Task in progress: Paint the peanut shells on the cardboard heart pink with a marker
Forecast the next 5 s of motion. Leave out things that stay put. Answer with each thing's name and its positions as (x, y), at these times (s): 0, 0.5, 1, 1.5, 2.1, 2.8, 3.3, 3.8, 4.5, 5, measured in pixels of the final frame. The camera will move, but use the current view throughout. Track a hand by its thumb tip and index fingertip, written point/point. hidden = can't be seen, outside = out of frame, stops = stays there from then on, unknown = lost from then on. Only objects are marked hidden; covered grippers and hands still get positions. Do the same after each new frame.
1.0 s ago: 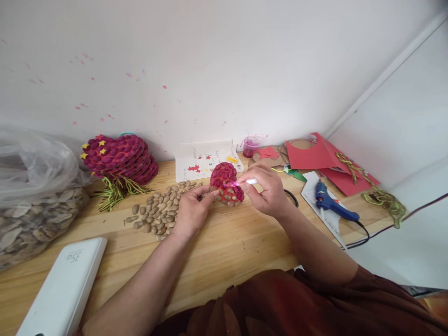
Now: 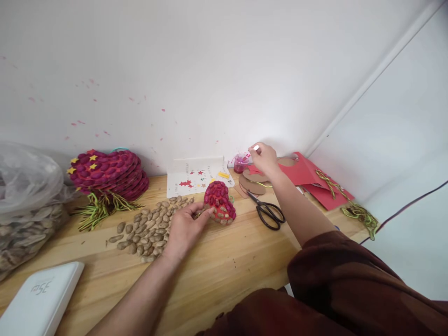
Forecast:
cardboard heart with partly pink peanut shells: (220, 203) (218, 199) (218, 191) (221, 196) (225, 200) (224, 200) stops
white marker with pink tip: (251, 152) (241, 156) (257, 153) (244, 192) (243, 192) (243, 195) (240, 197) (239, 199) (237, 201) (241, 200)
right hand: (250, 149)/(249, 152) (240, 154)/(242, 158) (259, 148)/(256, 151) (246, 189)/(242, 191) (246, 189)/(242, 191) (244, 192)/(241, 194) (242, 196)/(239, 198) (239, 198)/(236, 200) stops

